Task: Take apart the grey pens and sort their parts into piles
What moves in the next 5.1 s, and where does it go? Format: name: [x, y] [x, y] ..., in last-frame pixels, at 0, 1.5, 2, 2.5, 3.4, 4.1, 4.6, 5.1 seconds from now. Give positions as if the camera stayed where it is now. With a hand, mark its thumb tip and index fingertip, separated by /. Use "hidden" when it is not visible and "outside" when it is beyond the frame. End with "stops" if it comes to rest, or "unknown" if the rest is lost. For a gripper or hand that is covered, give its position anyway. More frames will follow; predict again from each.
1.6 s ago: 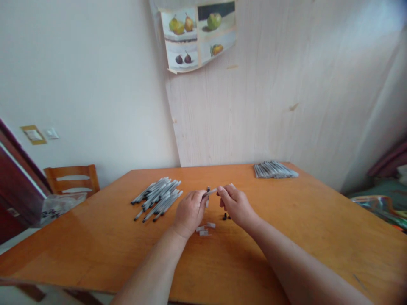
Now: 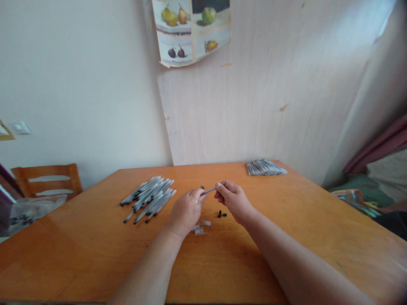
grey pen barrel: [208, 191] [206, 196] [206, 198] stops
left hand: [205, 197]/[206, 196] [203, 198]/[205, 206] [205, 201]/[205, 207] [205, 198]/[205, 207] [206, 202]/[205, 207] [206, 201]/[207, 209] [205, 202]/[206, 211] [206, 203]/[207, 205]
right hand: [217, 184]/[218, 192] [214, 187]/[215, 196] stops

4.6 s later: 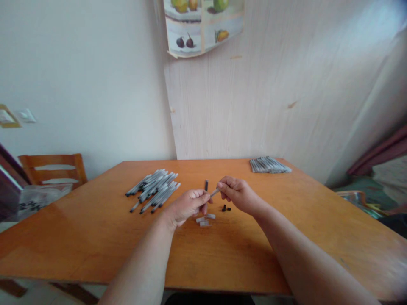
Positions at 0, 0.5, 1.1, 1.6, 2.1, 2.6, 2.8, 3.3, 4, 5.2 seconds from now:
grey pen barrel: [214, 193] [211, 192] [202, 189] [192, 184] [190, 183] [190, 184] [189, 186] [189, 186] [194, 181] [187, 182]
clear pen cap: hidden hidden [234, 173] [225, 188] [201, 208] [200, 213] stops
black pen tip: hidden hidden hidden hidden hidden hidden [184, 204] [190, 203] [202, 198] [219, 192]
left hand: [211, 195]/[211, 204] [212, 196]/[211, 198] [204, 190]/[203, 198] [194, 184]/[195, 187] [193, 183]/[195, 187] [193, 182]/[195, 186] [192, 182]/[195, 184] [191, 183]/[194, 180] [196, 183]/[197, 180] [191, 181]/[190, 183]
right hand: [219, 185]/[220, 192] [218, 183]/[222, 193] [234, 172]/[235, 177] [225, 185]/[225, 185] [207, 208]/[206, 210] [204, 212]/[206, 215] [204, 210]/[206, 216] [205, 202]/[208, 209] [203, 199]/[206, 208] [219, 195]/[220, 200]

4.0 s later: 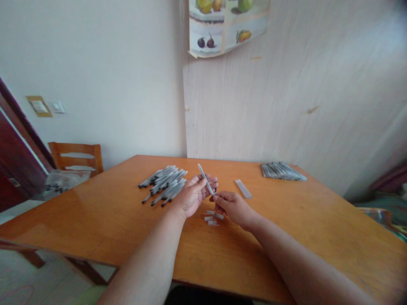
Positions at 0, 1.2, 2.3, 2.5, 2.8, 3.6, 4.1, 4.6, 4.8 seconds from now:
grey pen barrel: [205, 180] [198, 180] [198, 180] [198, 180] [199, 180] [204, 181] [184, 175] [188, 176] [200, 180]
black pen tip: [213, 197] [230, 193] [238, 207] stops
thin ink refill: hidden hidden hidden hidden hidden [213, 193] [211, 187] [226, 185] [226, 188]
left hand: [207, 181]/[209, 178] [202, 179]/[201, 181] [202, 180]/[200, 182] [202, 180]/[200, 182] [204, 181]/[203, 182] [209, 182]/[208, 183] [186, 173]/[186, 173] [197, 179]/[195, 181] [204, 186]/[202, 187]
right hand: [213, 197]/[215, 207] [229, 196]/[229, 201] [240, 207]/[236, 207] [241, 204]/[238, 205] [235, 194]/[234, 199] [219, 196]/[220, 202] [227, 195]/[228, 201] [234, 192]/[236, 196] [232, 193]/[235, 197]

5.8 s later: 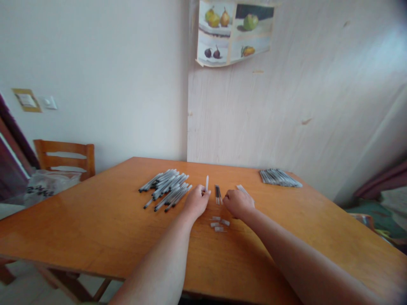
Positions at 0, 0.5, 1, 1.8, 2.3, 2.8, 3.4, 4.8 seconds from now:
grey pen barrel: [207, 186] [207, 185] [212, 182] [240, 185] [238, 193] [240, 191] [244, 192] [244, 192]
left hand: [209, 192]/[207, 193] [210, 192]/[209, 194] [219, 189]/[216, 192] [214, 187]/[211, 190] [214, 188]/[212, 191] [213, 189]/[211, 192] [213, 189]/[211, 190] outside
right hand: [227, 198]/[227, 202] [226, 199]/[226, 202] [218, 194]/[220, 199] [245, 194]/[247, 197] [245, 197]/[247, 196] [245, 196]/[250, 194] [246, 193]/[253, 193] [271, 183]/[265, 186]

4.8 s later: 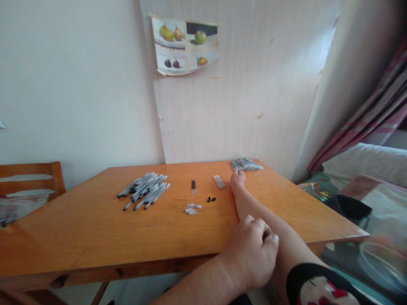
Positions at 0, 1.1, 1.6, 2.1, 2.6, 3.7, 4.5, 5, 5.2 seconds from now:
grey pen: hidden hidden hidden hidden [152, 197] [182, 172] [203, 175] [205, 178] [206, 177]
clear pen cap: hidden hidden hidden hidden hidden [189, 166] [211, 170] stops
left hand: [277, 239]/[274, 245] [295, 234]/[285, 243] [277, 231]/[274, 250] [171, 191]/[170, 192] [161, 197]/[157, 197] [177, 179]/[177, 177] [198, 182]/[198, 179] [201, 184]/[200, 184] [202, 184]/[201, 184]

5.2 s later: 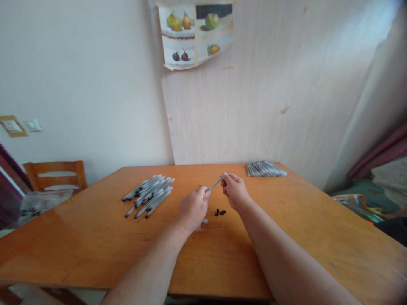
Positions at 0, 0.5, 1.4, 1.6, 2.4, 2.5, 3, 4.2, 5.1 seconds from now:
grey pen: [214, 186] [215, 186] [181, 181] [181, 181] [181, 184] [181, 185] [186, 183] stops
clear pen cap: [224, 175] [224, 175] [200, 197] [189, 212] [185, 221] stops
left hand: [209, 193]/[208, 192] [211, 191]/[212, 196] [181, 182]/[184, 185] [180, 182]/[183, 185] [182, 184]/[184, 185] [183, 185]/[185, 185] [188, 183]/[190, 184] [193, 185]/[194, 187] [193, 185]/[192, 187]
right hand: [223, 173]/[224, 181] [223, 173]/[225, 181] [204, 197]/[203, 197] [194, 211]/[192, 212] [190, 215]/[190, 218] [192, 211]/[191, 214] [195, 196]/[195, 204] [199, 195]/[200, 199] [198, 196]/[201, 199]

